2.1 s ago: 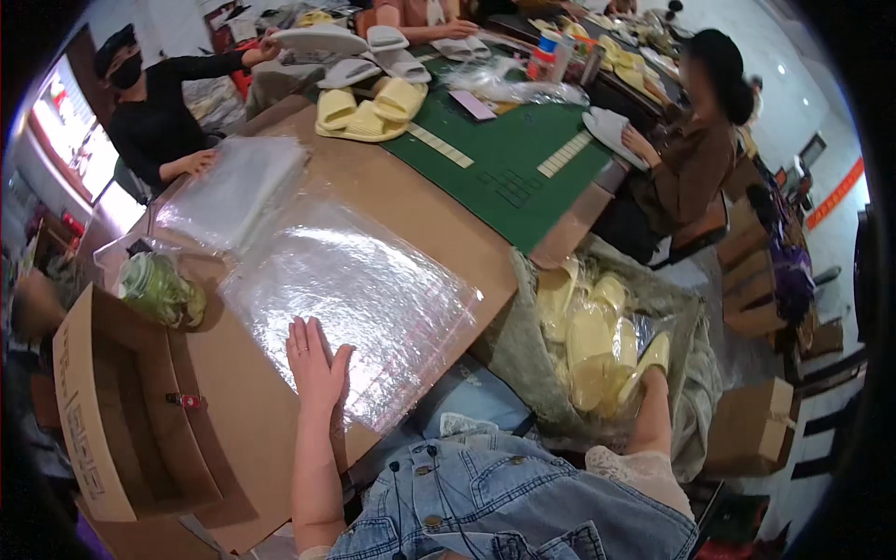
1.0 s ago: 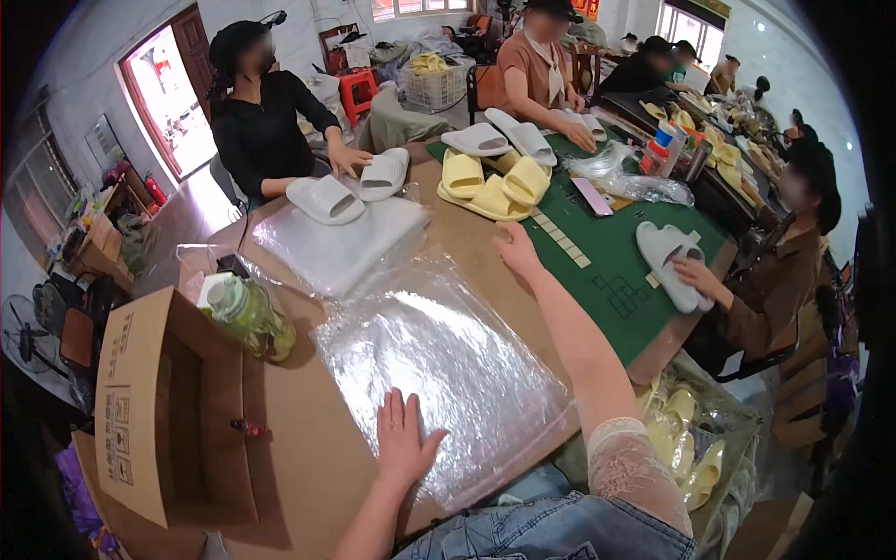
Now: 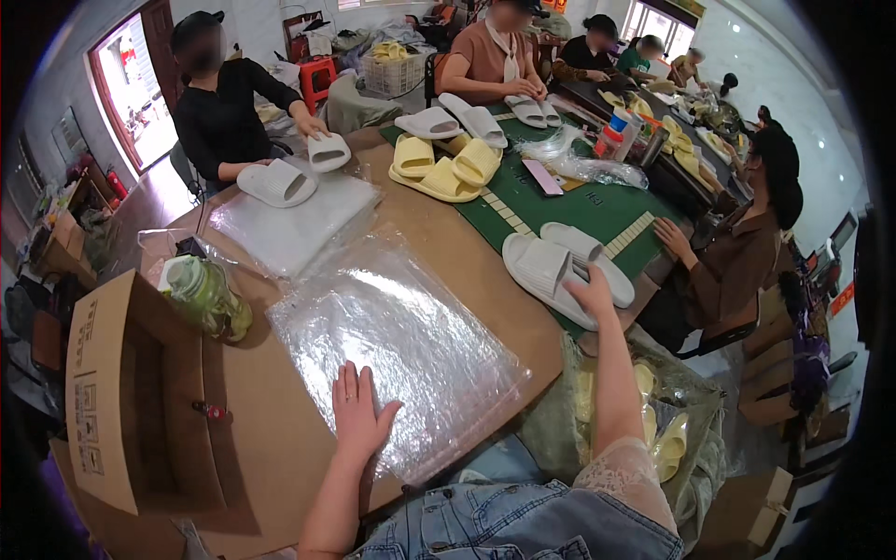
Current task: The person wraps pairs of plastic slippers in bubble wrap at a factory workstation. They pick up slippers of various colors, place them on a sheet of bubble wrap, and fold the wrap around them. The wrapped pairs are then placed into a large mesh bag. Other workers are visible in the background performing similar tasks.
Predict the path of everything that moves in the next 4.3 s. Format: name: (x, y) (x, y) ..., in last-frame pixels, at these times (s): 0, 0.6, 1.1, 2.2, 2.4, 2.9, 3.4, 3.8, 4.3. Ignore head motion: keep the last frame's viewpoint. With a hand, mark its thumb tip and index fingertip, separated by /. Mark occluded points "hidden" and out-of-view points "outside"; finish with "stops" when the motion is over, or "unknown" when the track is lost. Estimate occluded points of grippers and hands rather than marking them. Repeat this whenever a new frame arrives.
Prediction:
pair of light grey slippers: (564, 272) (545, 336) (576, 389) (494, 443) (491, 445) (498, 436) (504, 437) (503, 446) (525, 431)
left hand: (397, 404)/(363, 370) (415, 417)/(404, 386) (431, 426)/(426, 399) (410, 400)/(414, 387) (418, 411)/(415, 388) (423, 417)/(407, 384) (414, 409)/(412, 393) (399, 395)/(399, 385) (423, 412)/(412, 388)
right hand: (568, 284)/(587, 265) (547, 324)/(559, 321) (587, 381)/(590, 362) (507, 435)/(502, 408) (510, 431)/(506, 404) (519, 424)/(516, 397) (527, 426)/(524, 403) (524, 433)/(521, 411) (535, 422)/(536, 400)

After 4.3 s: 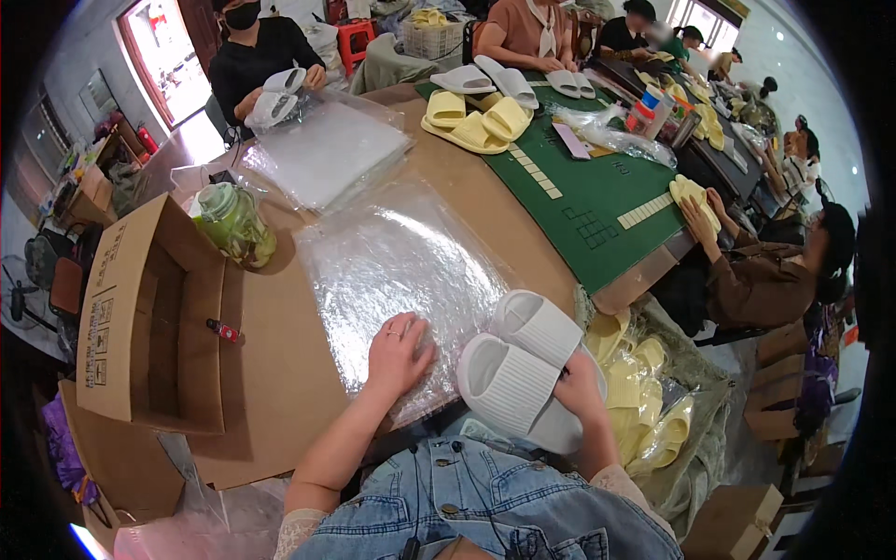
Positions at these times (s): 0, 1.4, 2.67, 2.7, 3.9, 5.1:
pair of light grey slippers: (529, 370) (493, 373) (420, 279) stops
left hand: (432, 348)/(424, 321) (417, 328)/(419, 321) (424, 359)/(424, 339) (423, 344)/(422, 320) outside outside
right hand: (542, 371)/(544, 349) (511, 379)/(510, 361) (420, 276)/(431, 268) (420, 277)/(431, 268) (415, 268)/(435, 258) (413, 270)/(434, 256)

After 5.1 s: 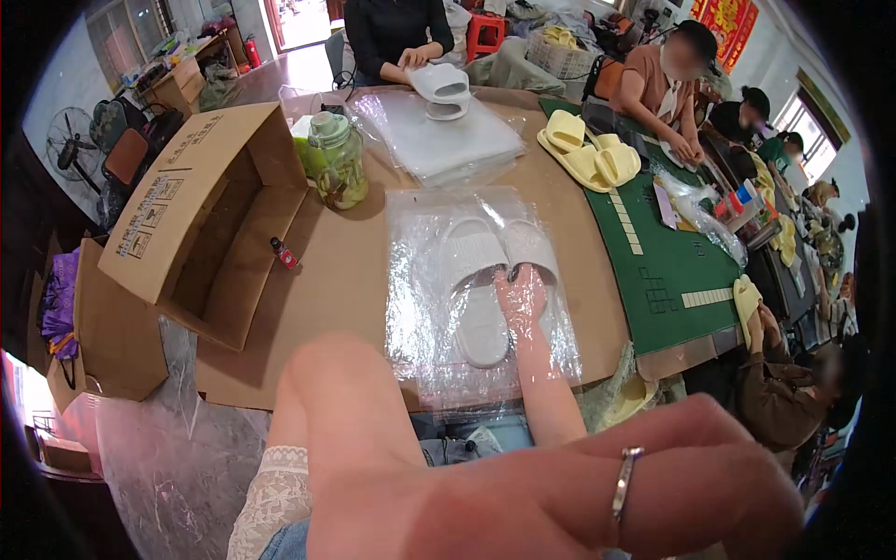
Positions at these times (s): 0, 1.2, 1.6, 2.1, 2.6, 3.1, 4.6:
left hand: outside (481, 320)/(482, 272) (472, 314)/(477, 272) stops

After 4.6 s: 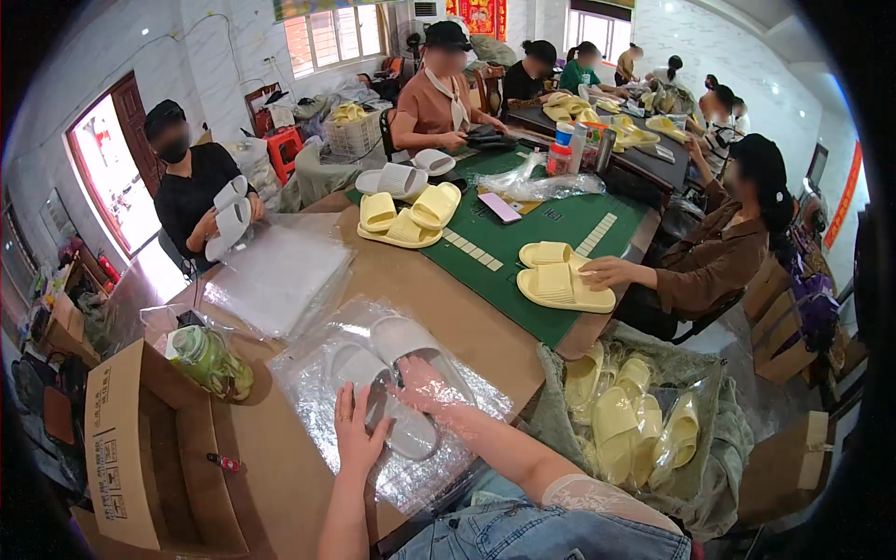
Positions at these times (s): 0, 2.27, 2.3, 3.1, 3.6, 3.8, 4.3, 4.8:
pair of light grey slippers: (399, 378) (623, 373) (631, 378) (612, 399) (610, 407) stops
pair of yellow slippers: (563, 277) (563, 277) (563, 277) (563, 277) (558, 276) (559, 273) (542, 337) (543, 370)
clear plastic wrap bag: (395, 398) (622, 384) (629, 388) (613, 406) (605, 413) stops
left hand: (385, 422)/(366, 390) (358, 411)/(335, 391) (359, 411)/(335, 391) (363, 415)/(337, 393) (366, 417)/(340, 396) (373, 415)/(344, 393) (387, 426)/(363, 399) (436, 460)/(414, 411)
right hand: (389, 386)/(399, 366) (649, 368)/(655, 370) (653, 367)/(660, 369) (591, 400)/(605, 369) (580, 291)/(584, 271) (562, 278)/(564, 265) (540, 328)/(552, 327) (554, 372)/(561, 367)

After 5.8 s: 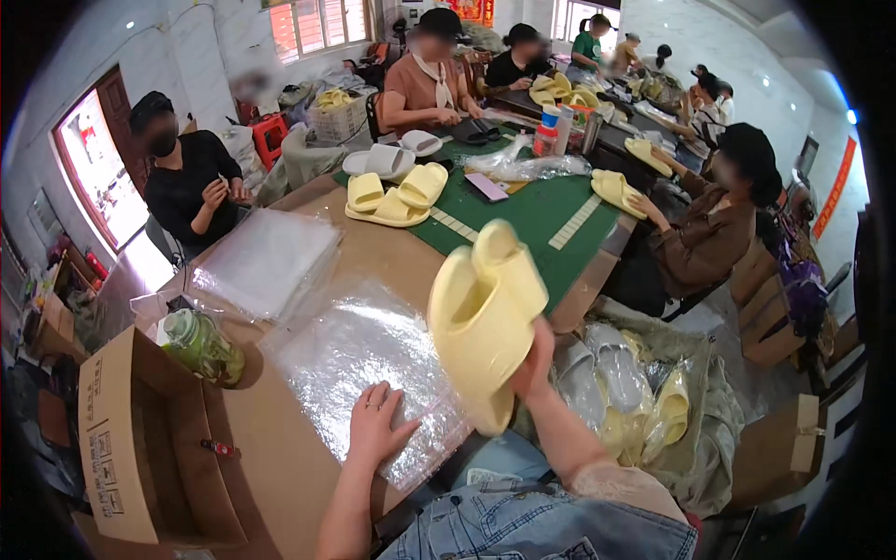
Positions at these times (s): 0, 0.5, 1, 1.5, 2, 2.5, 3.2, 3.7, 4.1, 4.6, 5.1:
pair of yellow slippers: (487, 319) (469, 308) (445, 370) (468, 314) (440, 384) (438, 386) (499, 281) (445, 375) (447, 381) (448, 383) (454, 382)
left hand: (417, 426)/(399, 394) (419, 424)/(400, 391) (402, 422)/(390, 394) (418, 434)/(396, 394) (411, 433)/(398, 396) (410, 432)/(401, 398) (416, 430)/(396, 394) (416, 427)/(396, 386) (413, 426)/(392, 387) (406, 421)/(392, 389) (387, 420)/(390, 388)
right hand: (498, 336)/(508, 302) (481, 322)/(486, 300) (461, 376)/(463, 363) (480, 313)/(490, 312) (436, 391)/(445, 377) (435, 390)/(446, 378) (507, 276)/(507, 267) (451, 380)/(464, 375) (444, 382)/(456, 376) (442, 382)/(457, 377) (464, 384)/(474, 379)

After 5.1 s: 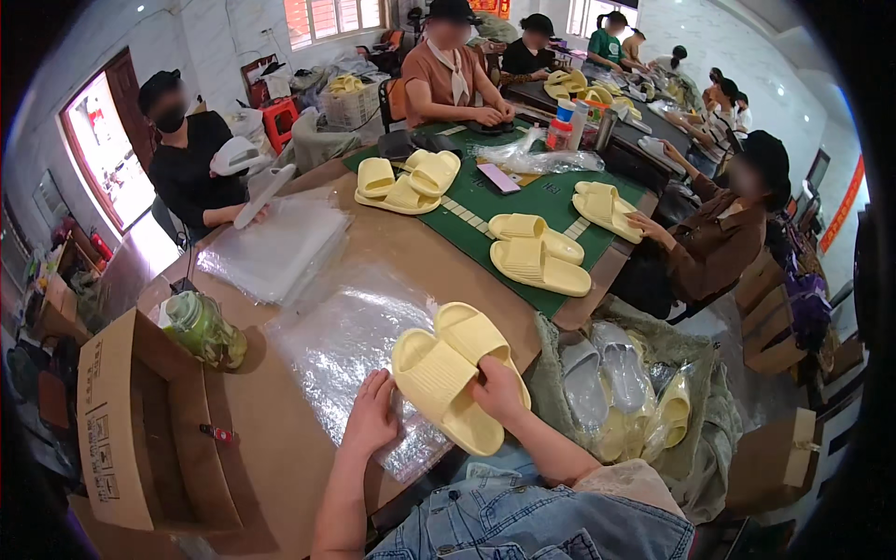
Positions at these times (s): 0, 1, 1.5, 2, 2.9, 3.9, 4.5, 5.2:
pair of yellow slippers: (459, 375) (498, 416) (467, 403) (413, 387) (399, 359) stops
clear plastic wrap bag: (375, 367) (373, 373) (372, 369) (387, 377) (387, 374) (390, 370) stops
left hand: (388, 411)/(393, 378) (385, 381)/(383, 375) (406, 396)/(406, 388) (433, 417)/(438, 409) (397, 392)/(384, 368) (387, 391)/(375, 368) (386, 393)/(378, 374) (386, 392)/(381, 380)
right hand: (467, 377)/(477, 373) (506, 421)/(516, 410) (457, 402)/(467, 391) (413, 395)/(419, 382) (483, 453)/(463, 446) (387, 355)/(403, 348) stops

